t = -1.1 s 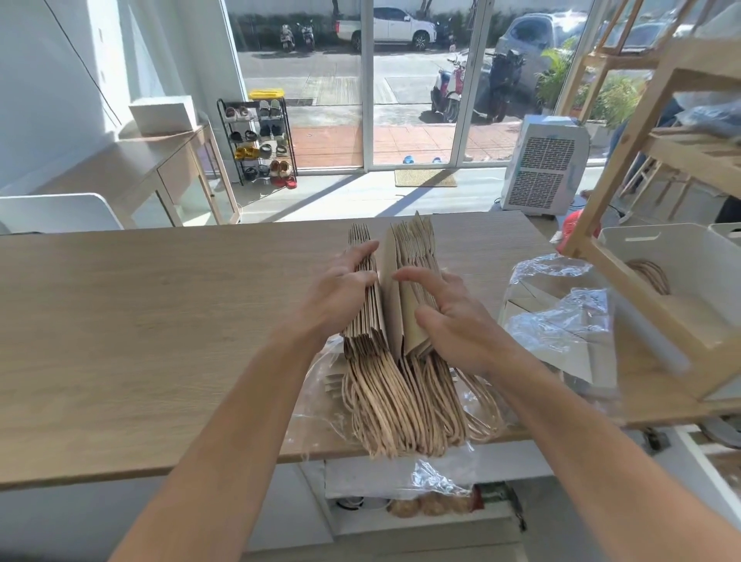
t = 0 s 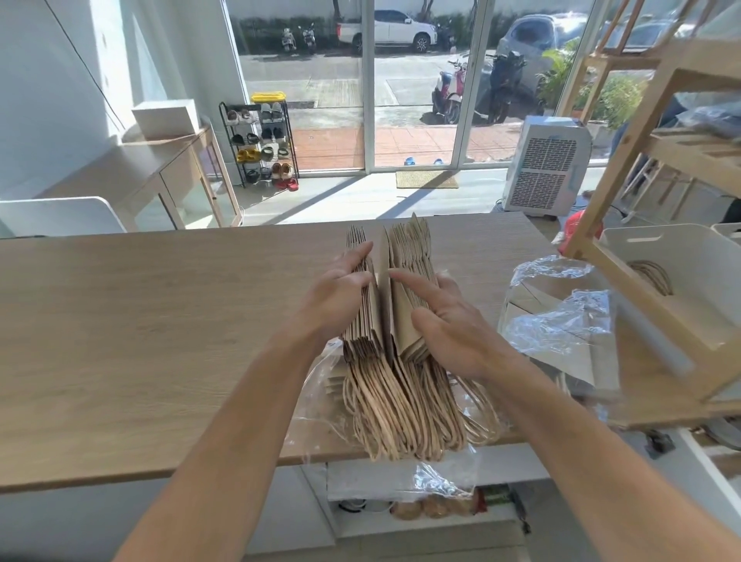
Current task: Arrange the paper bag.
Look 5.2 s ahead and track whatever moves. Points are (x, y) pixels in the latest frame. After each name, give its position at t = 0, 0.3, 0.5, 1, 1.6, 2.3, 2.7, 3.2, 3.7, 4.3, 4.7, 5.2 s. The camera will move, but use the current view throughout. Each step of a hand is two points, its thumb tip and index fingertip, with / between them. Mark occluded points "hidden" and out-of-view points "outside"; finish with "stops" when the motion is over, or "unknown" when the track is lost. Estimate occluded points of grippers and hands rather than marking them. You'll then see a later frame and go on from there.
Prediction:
right hand: (411, 306)/(383, 264) (412, 310)/(384, 301) (397, 307)/(403, 314) (401, 311)/(388, 295) (367, 327)/(389, 305) (404, 314)/(380, 309) (368, 328)/(386, 313) (400, 318)/(374, 271) (371, 320)/(394, 318) (393, 323)/(374, 281) (383, 318)/(386, 318) (364, 336)/(393, 316)

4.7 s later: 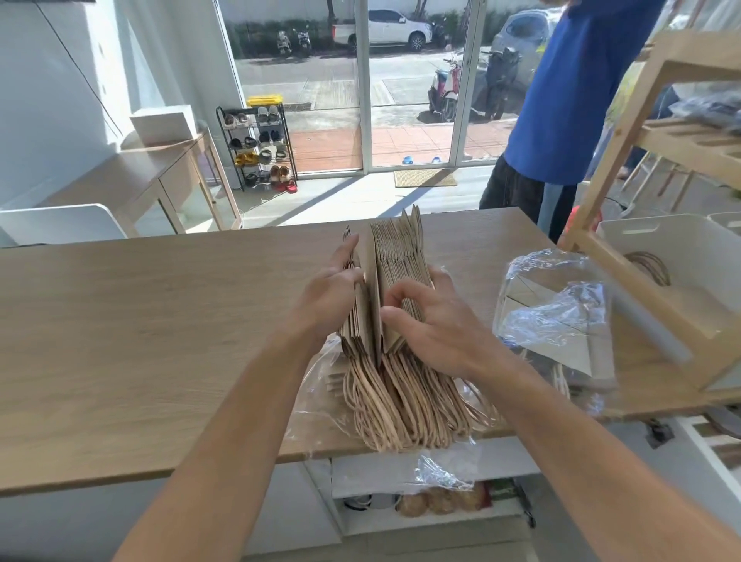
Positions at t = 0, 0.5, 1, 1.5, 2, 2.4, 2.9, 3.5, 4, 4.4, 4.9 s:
stack of brown paper bags: (387, 327) (386, 326) (386, 326) (387, 326) (390, 324) (388, 327) (389, 328) (386, 327) (386, 326) (384, 325) (415, 331)
left hand: (355, 265)/(356, 230) (355, 263)/(356, 230) (354, 261)/(356, 228) (350, 262)/(354, 229) (354, 262)/(366, 232) (354, 263)/(370, 231) (358, 257)/(370, 239) (357, 258)/(380, 257) (356, 262)/(391, 272) (355, 277)/(377, 298) (398, 268)/(409, 263)
right hand: (378, 314)/(382, 314) (359, 332)/(388, 312) (367, 329)/(382, 310) (387, 320)/(369, 268) (352, 321)/(367, 291) (362, 319)/(369, 287) (390, 303)/(373, 284) (395, 301)/(392, 249) (392, 306)/(395, 260) (355, 295)/(397, 258) (383, 286)/(448, 253)

